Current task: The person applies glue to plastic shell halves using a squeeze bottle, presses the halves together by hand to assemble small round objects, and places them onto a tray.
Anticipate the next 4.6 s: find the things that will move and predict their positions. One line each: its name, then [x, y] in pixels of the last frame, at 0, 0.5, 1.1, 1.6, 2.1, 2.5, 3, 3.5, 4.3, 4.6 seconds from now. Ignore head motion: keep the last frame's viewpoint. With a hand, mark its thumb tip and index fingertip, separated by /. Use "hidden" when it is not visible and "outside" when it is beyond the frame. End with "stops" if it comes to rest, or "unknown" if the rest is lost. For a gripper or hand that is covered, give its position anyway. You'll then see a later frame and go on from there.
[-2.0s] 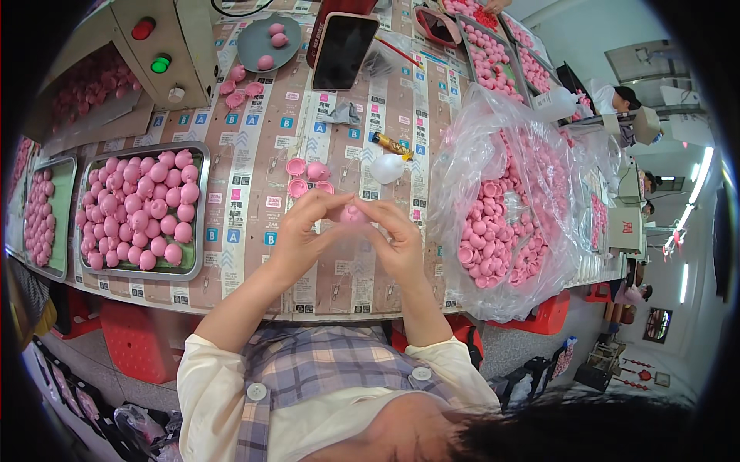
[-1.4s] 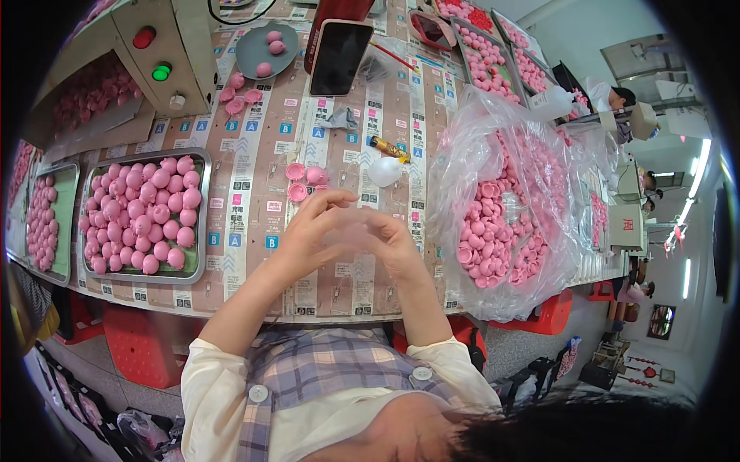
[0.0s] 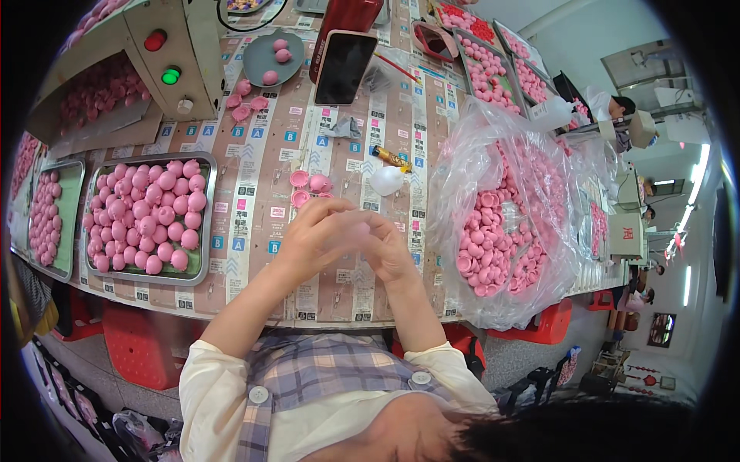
pink plastic ball: [360, 230] [243, 182] hidden hidden hidden hidden hidden hidden hidden hidden
white squeeze glue bottle: [387, 180] [387, 180] [387, 180] [387, 180] [396, 178] [381, 212] [447, 212] [424, 236] [414, 234] [411, 229]
pink plastic shell half: [299, 179] [299, 179] [299, 179] [291, 171] [332, 210] [349, 210] [347, 215] stops
left hand: [355, 246]/[360, 213] [246, 193]/[235, 171] [201, 175]/[198, 164] [301, 176]/[302, 165] [349, 218]/[351, 209] [353, 218]/[355, 196] [340, 214]/[352, 192] [331, 213]/[355, 205] stops
right hand: [364, 234]/[350, 214] [380, 220]/[364, 205] [363, 220]/[352, 212] [417, 204]/[418, 193] [391, 187]/[401, 168] [385, 220]/[383, 193] [460, 226]/[453, 196] [413, 256]/[435, 221] [395, 251]/[426, 219] [396, 244]/[426, 218]

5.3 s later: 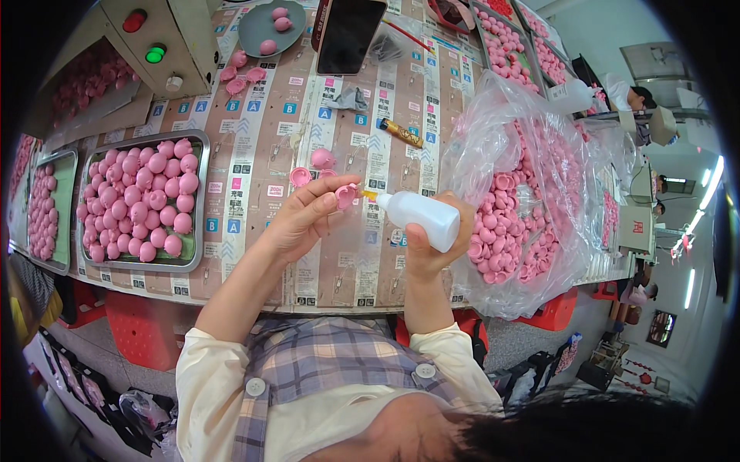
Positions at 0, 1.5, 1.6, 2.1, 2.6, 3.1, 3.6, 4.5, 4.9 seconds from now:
white squeeze glue bottle: [422, 217] [398, 162] stops
pink plastic shell half: [346, 196] [330, 181] [325, 179] [326, 180] [341, 181] [358, 202] [353, 208] hidden hidden
pink plastic shell half: hidden hidden [498, 179] [385, 218] [383, 215] [367, 206] [363, 208] hidden hidden
left hand: [334, 194]/[353, 178] [312, 174]/[337, 161] [310, 172]/[335, 160] [309, 177]/[330, 158] [328, 186]/[341, 162] [353, 215]/[359, 184] [351, 223]/[357, 194] [359, 233]/[370, 209] [352, 232]/[367, 214]
right hand: [398, 230]/[438, 200] [509, 180]/[523, 171] [501, 182]/[514, 172] [397, 220]/[390, 210] [386, 224]/[391, 203] [369, 219]/[373, 189] [368, 222]/[371, 194] [358, 232]/[356, 202] [354, 234]/[356, 209]

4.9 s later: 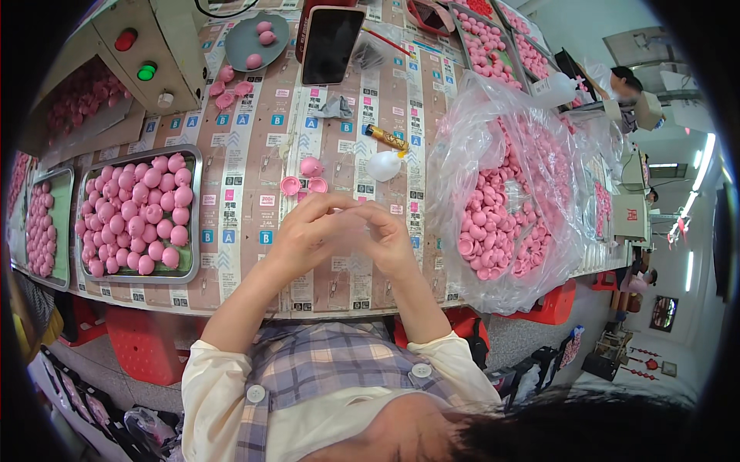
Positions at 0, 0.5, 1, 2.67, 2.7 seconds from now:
white squeeze glue bottle: [384, 166] [384, 166] [384, 166] [352, 206] [357, 203]
pink plastic shell half: hidden [354, 223] [321, 189] hidden hidden
pink plastic shell half: hidden [360, 223] [329, 185] hidden hidden
pink plastic shell half: [290, 186] [290, 186] hidden [328, 193] [330, 193]
left hand: [343, 237]/[356, 218] [348, 235]/[358, 208] [324, 200]/[317, 172] [324, 184]/[334, 176] [323, 184]/[334, 176]
right hand: [345, 239]/[345, 214] [361, 228]/[345, 204] [375, 196]/[350, 186] [350, 217]/[345, 185] [355, 212]/[349, 183]

